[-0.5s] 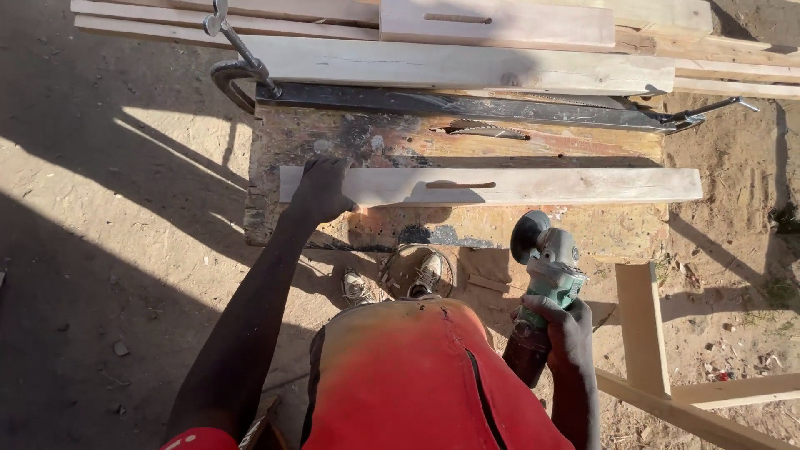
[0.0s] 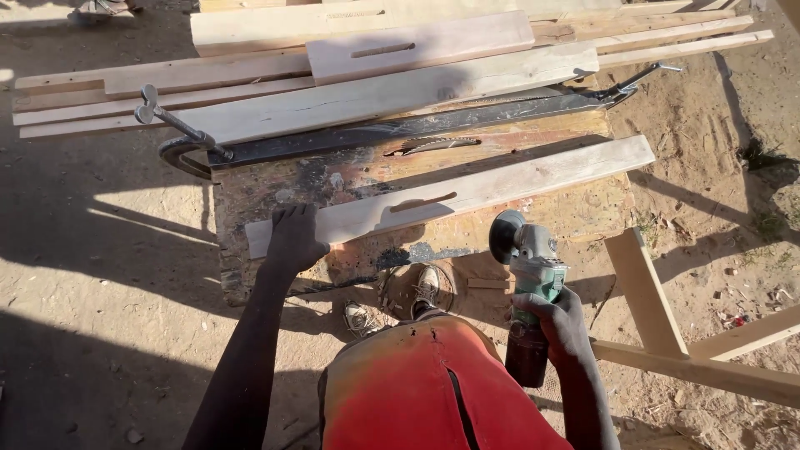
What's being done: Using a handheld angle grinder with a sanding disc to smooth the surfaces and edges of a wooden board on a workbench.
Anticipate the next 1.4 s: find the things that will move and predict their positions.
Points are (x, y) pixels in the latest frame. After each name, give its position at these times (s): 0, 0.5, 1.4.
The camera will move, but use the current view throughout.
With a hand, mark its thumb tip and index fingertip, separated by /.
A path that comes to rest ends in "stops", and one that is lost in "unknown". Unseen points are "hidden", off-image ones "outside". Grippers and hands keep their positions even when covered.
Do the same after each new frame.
green angle grinder with sanding disc: (532, 288) (555, 259) (575, 242)
left hand: (329, 248)/(318, 211) (334, 245)/(329, 208) (370, 236)/(350, 212)
right hand: (506, 302)/(519, 294) (536, 273)/(546, 269) (556, 258)/(566, 254)

